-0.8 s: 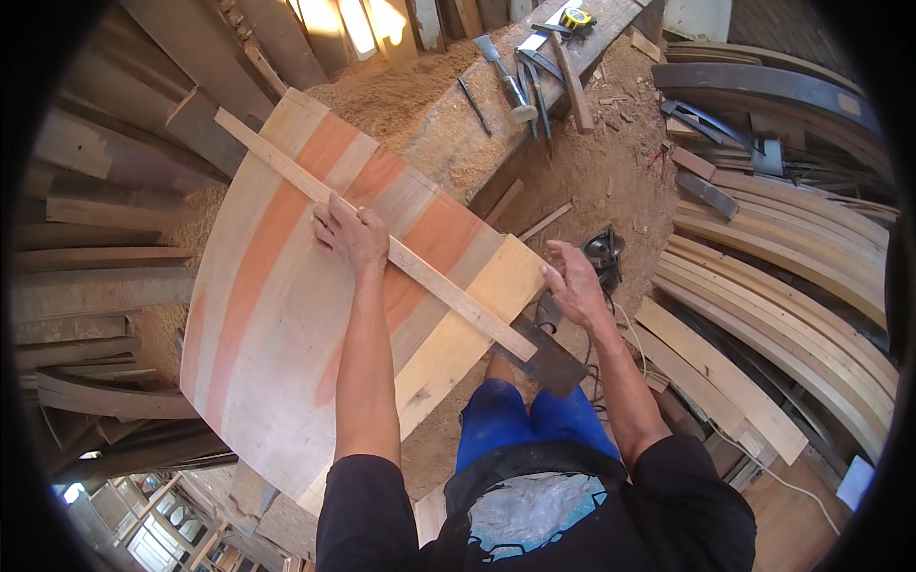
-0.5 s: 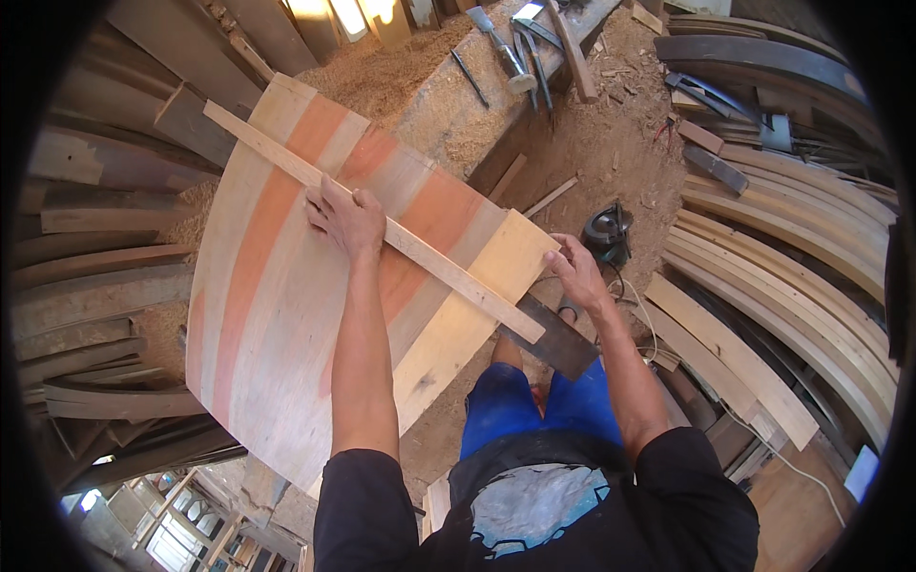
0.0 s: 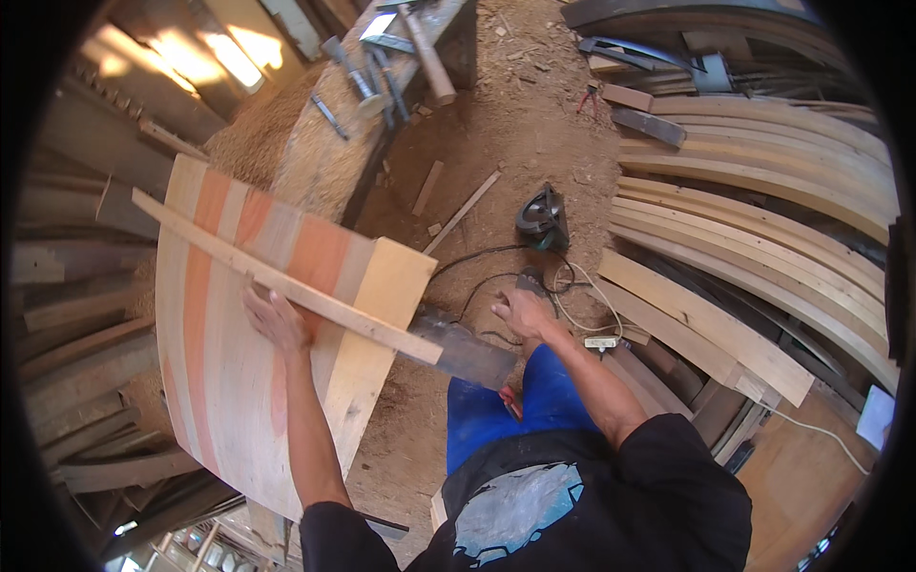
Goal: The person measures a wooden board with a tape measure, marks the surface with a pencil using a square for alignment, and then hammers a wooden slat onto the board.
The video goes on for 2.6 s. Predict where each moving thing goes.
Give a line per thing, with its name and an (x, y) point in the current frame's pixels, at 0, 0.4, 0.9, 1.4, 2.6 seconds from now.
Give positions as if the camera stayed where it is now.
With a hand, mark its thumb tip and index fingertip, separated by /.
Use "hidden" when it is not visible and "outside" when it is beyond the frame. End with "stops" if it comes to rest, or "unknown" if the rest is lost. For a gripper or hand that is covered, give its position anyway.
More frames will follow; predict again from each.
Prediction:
green circular saw: (542, 219) (542, 219) (542, 219) (544, 218) (571, 351)
left hand: (278, 290)/(246, 285) (303, 307)/(259, 310) (297, 321)/(259, 312) (307, 315)/(256, 319) (316, 279)/(270, 283)
right hand: (492, 308)/(497, 293) (528, 302)/(530, 293) (525, 272)/(520, 251) (538, 251)/(534, 245) (592, 376)/(597, 361)

